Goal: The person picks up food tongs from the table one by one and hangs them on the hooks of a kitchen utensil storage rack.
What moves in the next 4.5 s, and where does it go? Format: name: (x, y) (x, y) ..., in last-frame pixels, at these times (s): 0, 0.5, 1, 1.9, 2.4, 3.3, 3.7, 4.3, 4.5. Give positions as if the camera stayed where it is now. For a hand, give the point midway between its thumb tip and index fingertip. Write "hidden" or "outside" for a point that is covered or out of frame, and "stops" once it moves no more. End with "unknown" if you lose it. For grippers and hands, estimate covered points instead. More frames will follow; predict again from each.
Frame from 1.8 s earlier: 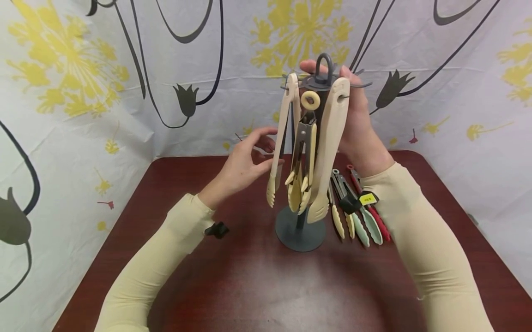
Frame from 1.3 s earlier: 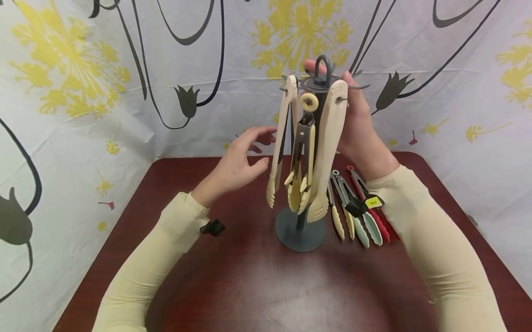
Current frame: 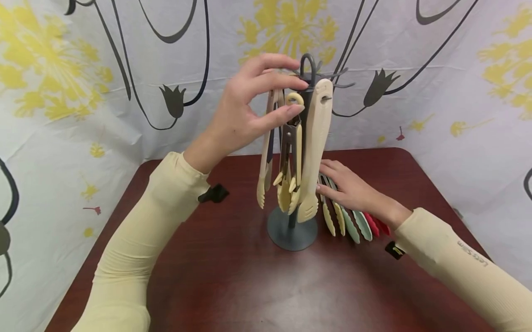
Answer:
yellow silicone and steel tongs: (329, 205) (329, 205) (329, 205) (329, 205) (327, 206) (328, 206) (328, 205) (327, 195) (326, 191)
right hand: (316, 175) (324, 189) (329, 190) (331, 203) (330, 197) (332, 195) (333, 194) (327, 180) (327, 178)

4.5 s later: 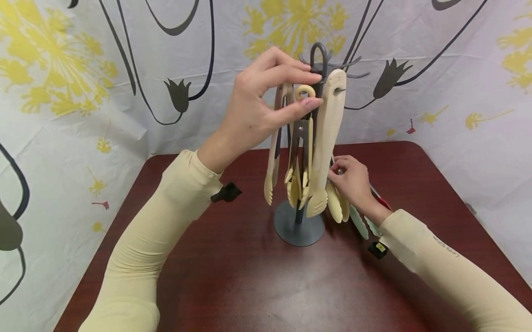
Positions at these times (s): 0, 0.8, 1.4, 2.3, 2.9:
yellow silicone and steel tongs: (335, 187) (344, 148) (352, 144) (369, 133) (371, 135)
right hand: (335, 173) (351, 148) (358, 143) (373, 137) (374, 130)

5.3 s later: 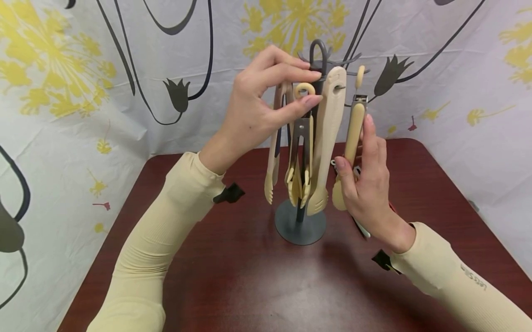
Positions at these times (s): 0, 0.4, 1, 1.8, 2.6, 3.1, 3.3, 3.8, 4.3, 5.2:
mint green tongs: (359, 223) (359, 223) (359, 223) (359, 223) (359, 223) (359, 223) (359, 223) (355, 203) stops
right hand: (356, 136) (355, 138) (353, 142) (360, 134) (352, 154) (346, 178) (346, 179) (346, 179) (347, 182) (350, 187)

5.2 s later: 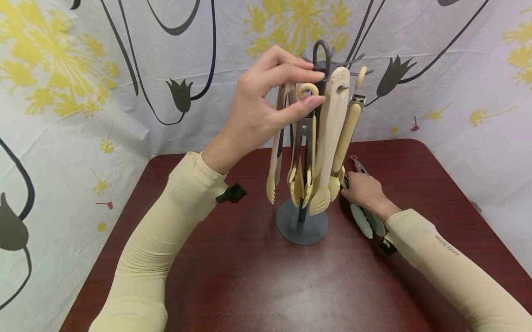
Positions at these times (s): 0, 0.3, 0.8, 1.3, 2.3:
mint green tongs: (358, 204) (359, 202) (360, 187) (360, 157) (377, 117)
right hand: (352, 188) (350, 179) (355, 160) (361, 142) (380, 113)

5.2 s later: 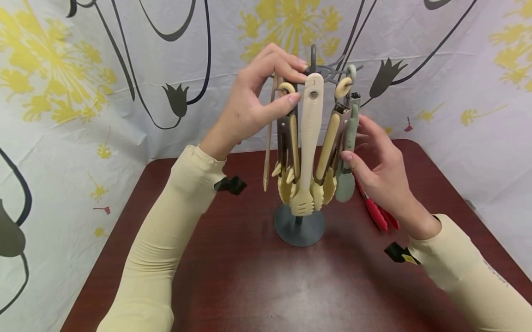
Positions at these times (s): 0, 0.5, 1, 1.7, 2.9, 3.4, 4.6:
red tongs: (372, 205) (372, 205) (372, 205) (372, 205) (372, 205) (368, 198) (356, 197)
right hand: (353, 135) (352, 136) (351, 136) (358, 132) (371, 179) (372, 195) (360, 186)

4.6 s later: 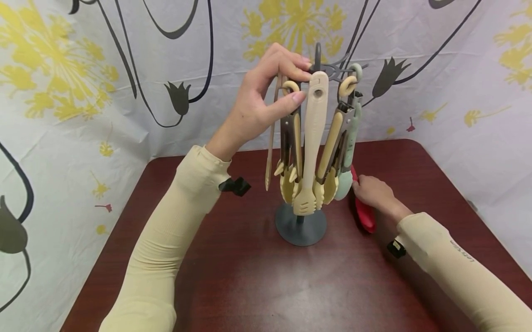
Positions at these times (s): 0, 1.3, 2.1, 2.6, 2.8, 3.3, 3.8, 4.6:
red tongs: (361, 196) (359, 165) (366, 121) (367, 109) (363, 105) (360, 107) (358, 109) (354, 126)
right hand: (362, 186) (362, 152) (367, 122) (364, 113) (362, 112) (360, 112) (358, 113) (352, 120)

